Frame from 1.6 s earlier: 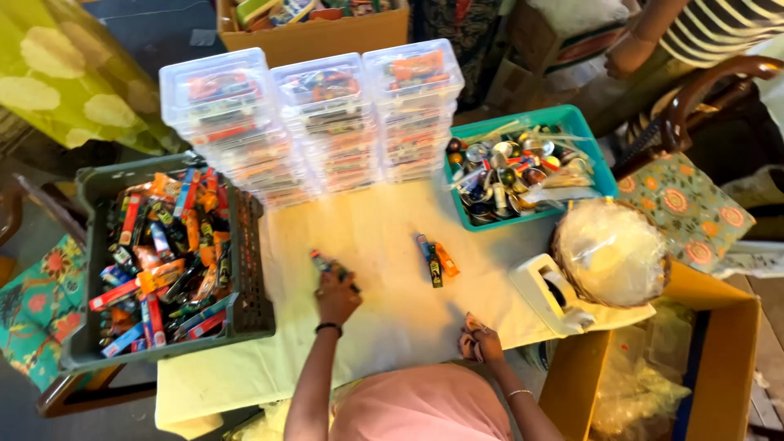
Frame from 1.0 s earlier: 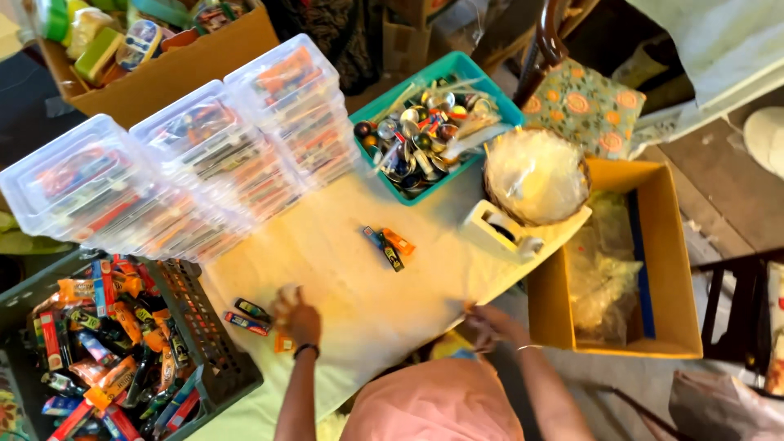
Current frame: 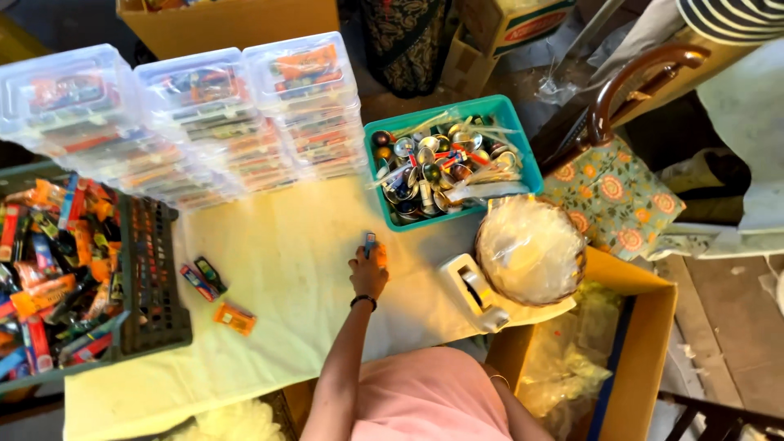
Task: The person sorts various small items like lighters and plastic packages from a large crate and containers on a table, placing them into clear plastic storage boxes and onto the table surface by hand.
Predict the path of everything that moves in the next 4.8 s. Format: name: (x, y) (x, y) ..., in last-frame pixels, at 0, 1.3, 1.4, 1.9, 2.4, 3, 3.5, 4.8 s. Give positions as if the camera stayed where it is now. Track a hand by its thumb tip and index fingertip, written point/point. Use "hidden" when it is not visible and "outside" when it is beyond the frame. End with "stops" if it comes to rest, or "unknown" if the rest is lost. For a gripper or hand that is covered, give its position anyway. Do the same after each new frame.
black and green tube packet: hidden (349, 292) (347, 291) hidden hidden (324, 288) hidden hidden
pinkish-brown wiping cloth: hidden (331, 304) (326, 307) (325, 288) (317, 282) (290, 315) (291, 333) (321, 332)
left hand: (386, 272)/(378, 246) (328, 302)/(347, 288) (319, 304)/(341, 289) (325, 305)/(347, 292) (342, 307)/(351, 295) (304, 305)/(323, 283) (308, 305)/(323, 285) (319, 323)/(327, 322)
right hand: (476, 371)/(478, 370) (335, 322)/(329, 297) (327, 326)/(329, 295) (321, 302)/(327, 283) (318, 299)/(323, 275) (295, 326)/(292, 293) (313, 311)/(307, 291) (329, 337)/(327, 327)

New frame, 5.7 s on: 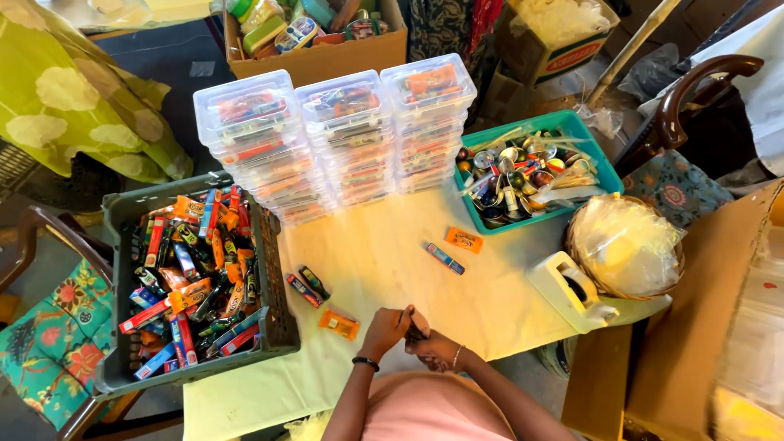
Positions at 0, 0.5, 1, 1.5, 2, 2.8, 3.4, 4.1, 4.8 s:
black and green tube packet: (413, 332) (352, 267) (352, 236) stops
blue and red tube packet: (445, 258) (441, 260) (410, 323) hidden hidden (402, 309) (416, 335) (413, 321) (414, 328)
pinkish-brown wiping cloth: (420, 327) (459, 278) (428, 322) (405, 304) (412, 322) (424, 297) (411, 322) (426, 311) (421, 317)
left hand: (412, 311)/(402, 325) (361, 286)/(374, 289) (402, 300)/(407, 297) (404, 303)/(417, 306) (410, 321)/(413, 314) (386, 307)/(390, 312) (413, 330)/(420, 331) (403, 319)/(403, 309) (402, 323)/(407, 315)
right hand: (409, 344)/(417, 345) (453, 290)/(464, 279) (427, 325)/(429, 318) (422, 341)/(412, 310) (418, 353)/(418, 318) (426, 326)/(429, 302) (418, 345)/(428, 335) (427, 332)/(425, 327) (427, 322)/(430, 321)

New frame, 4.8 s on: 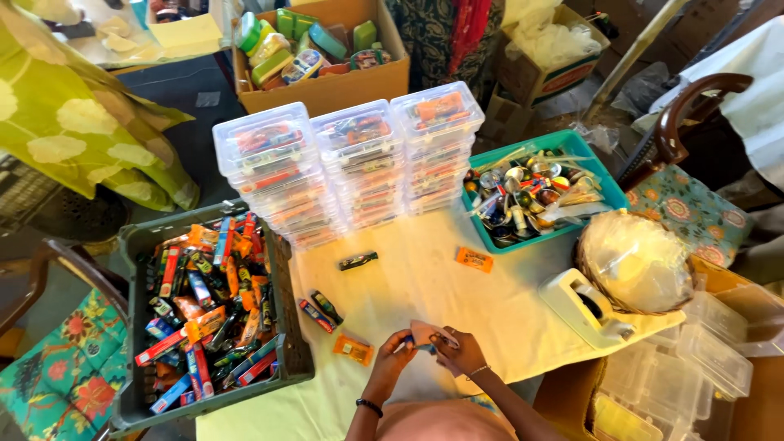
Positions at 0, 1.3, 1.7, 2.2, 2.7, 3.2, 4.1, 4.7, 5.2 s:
blue and red tube packet: (421, 347) (418, 328) (377, 271) (364, 238) (375, 248) stops
orange sachet: (474, 260) (474, 260) (474, 260) (474, 260) (482, 257) (454, 332) hidden hidden (443, 331)
pinkish-brown wiping cloth: (428, 334) (433, 315) (466, 324) (479, 347) (476, 353) (484, 338) (474, 314) (468, 326) (452, 312)
left hand: (409, 341)/(413, 333) (406, 324)/(412, 322) (371, 285)/(365, 278) (359, 245)/(365, 244) (465, 266)/(473, 247) (447, 341)/(438, 337) (460, 332)/(463, 324) (466, 330)/(464, 327) (438, 342)/(435, 345)
right hand: (434, 340)/(436, 339) (434, 318)/(436, 313) (470, 315)/(468, 327) (485, 342)/(483, 353) (480, 351)/(485, 359) (489, 330)/(480, 332) (477, 295)/(465, 299) (475, 296)/(460, 305) (447, 293)/(448, 305)

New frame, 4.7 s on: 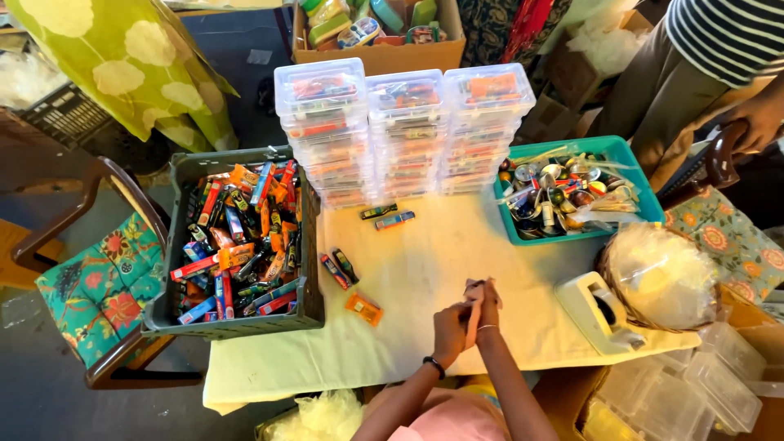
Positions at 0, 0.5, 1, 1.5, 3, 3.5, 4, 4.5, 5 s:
orange sachet: hidden (451, 302) (465, 280) (460, 292) (452, 303) (397, 227) stops
orange sachet: (364, 309) (364, 309) (364, 309) (364, 309) (364, 309) (361, 298) (396, 288) (424, 287) (434, 303)
pinkish-brown wiping cloth: (475, 306) (462, 289) (478, 279) (493, 285) (457, 275) (474, 297) (447, 291) (417, 297) (433, 289)
left hand: (474, 306)/(472, 303) (444, 314)/(441, 317) (453, 292)/(455, 288) (451, 303)/(452, 298) (459, 313)/(463, 305) (403, 292)/(375, 278) (391, 295)/(386, 291) (428, 303)/(425, 298) (440, 309)/(443, 308)
right hand: (487, 279)/(471, 285) (461, 270)/(459, 283) (504, 272)/(485, 265) (485, 273)/(488, 276) (471, 272)/(469, 281) (500, 292)/(495, 297) (459, 289)/(454, 290) (429, 298)/(427, 299) (445, 271)/(442, 289)

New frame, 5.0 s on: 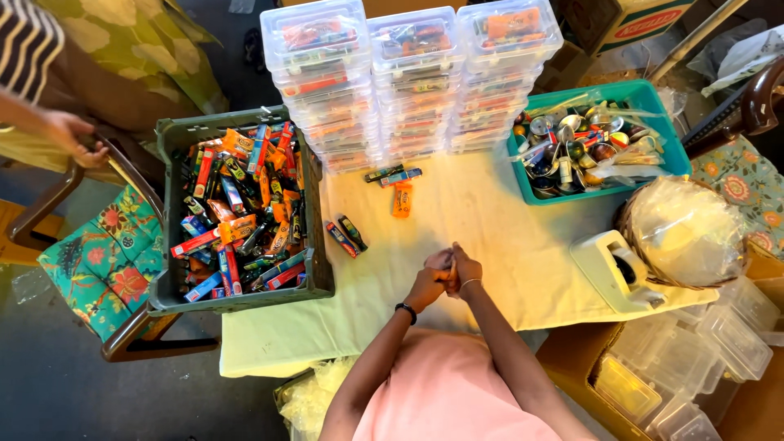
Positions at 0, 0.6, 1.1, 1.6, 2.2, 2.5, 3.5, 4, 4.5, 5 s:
black and green tube packet: (352, 233) (352, 233) (333, 237) (435, 287) (413, 286) (394, 255) stops
blue and red tube packet: (341, 239) (341, 239) (341, 239) (341, 239) (341, 239) (329, 238) (401, 260) (371, 258) (347, 256) (347, 256)
orange sachet: (443, 276) (468, 267) (389, 285) stops
pinkish-brown wiping cloth: (441, 261) (479, 281) (420, 287) (442, 269) (453, 284) (453, 290) (494, 263) (485, 244) (485, 244) (553, 252)
small clear plastic bag: hidden hidden hidden hidden hidden hidden hidden hidden (651, 243) (665, 219)
left hand: (449, 281)/(452, 280) (374, 254)/(360, 237) (347, 254)/(337, 228) (442, 297)/(447, 294) (410, 298)/(409, 286) (357, 251)/(329, 246) (393, 287)/(392, 265) (400, 289)/(405, 270) (457, 264)/(442, 239) (561, 264)/(568, 264)
right hand: (453, 242)/(450, 261) (483, 260)/(485, 267) (425, 262)/(406, 255) (439, 249)/(440, 254) (469, 266)/(453, 268) (468, 268)/(450, 269) (530, 254)/(503, 248) (578, 254)/(553, 244) (645, 231)/(657, 227) (671, 217)/(665, 210)

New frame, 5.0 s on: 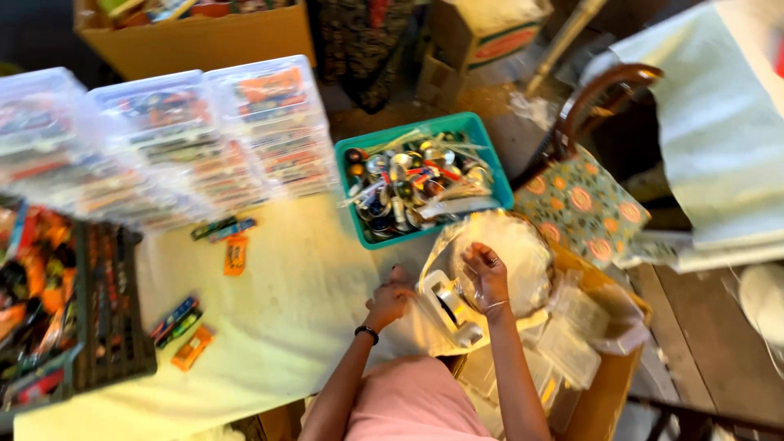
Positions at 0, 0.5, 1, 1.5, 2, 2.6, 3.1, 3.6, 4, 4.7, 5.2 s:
orange sachet: (192, 348) (192, 348) (192, 348) (192, 348) (199, 326) (339, 336) (305, 312) (311, 290) (295, 301) (257, 297) (246, 287)
pinkish-brown wiping cloth: (394, 285) (378, 283) stops
small clear plastic bag: (472, 255) (349, 280) (286, 318) (276, 310) (289, 297) (284, 272) (271, 276) (258, 286) (249, 291) (270, 280) (262, 270)
left hand: (403, 297)/(412, 295) (329, 276)/(335, 275) (255, 300)/(256, 300) (294, 348)/(291, 324) (312, 330)/(304, 311) (295, 304)/(294, 287) (289, 294)/(291, 296) (277, 301)/(278, 295) (276, 303)/(271, 289) (289, 300)/(289, 288) (248, 299)/(222, 286)
right hand: (475, 254)/(473, 244) (369, 278)/(364, 249) (302, 313)/(294, 280) (242, 333)/(221, 321) (235, 326)/(227, 314) (362, 339)/(365, 327) (334, 311)/(336, 308) (338, 291)/(342, 293) (327, 293)/(331, 294) (300, 292)/(300, 291) (286, 294)/(286, 289)

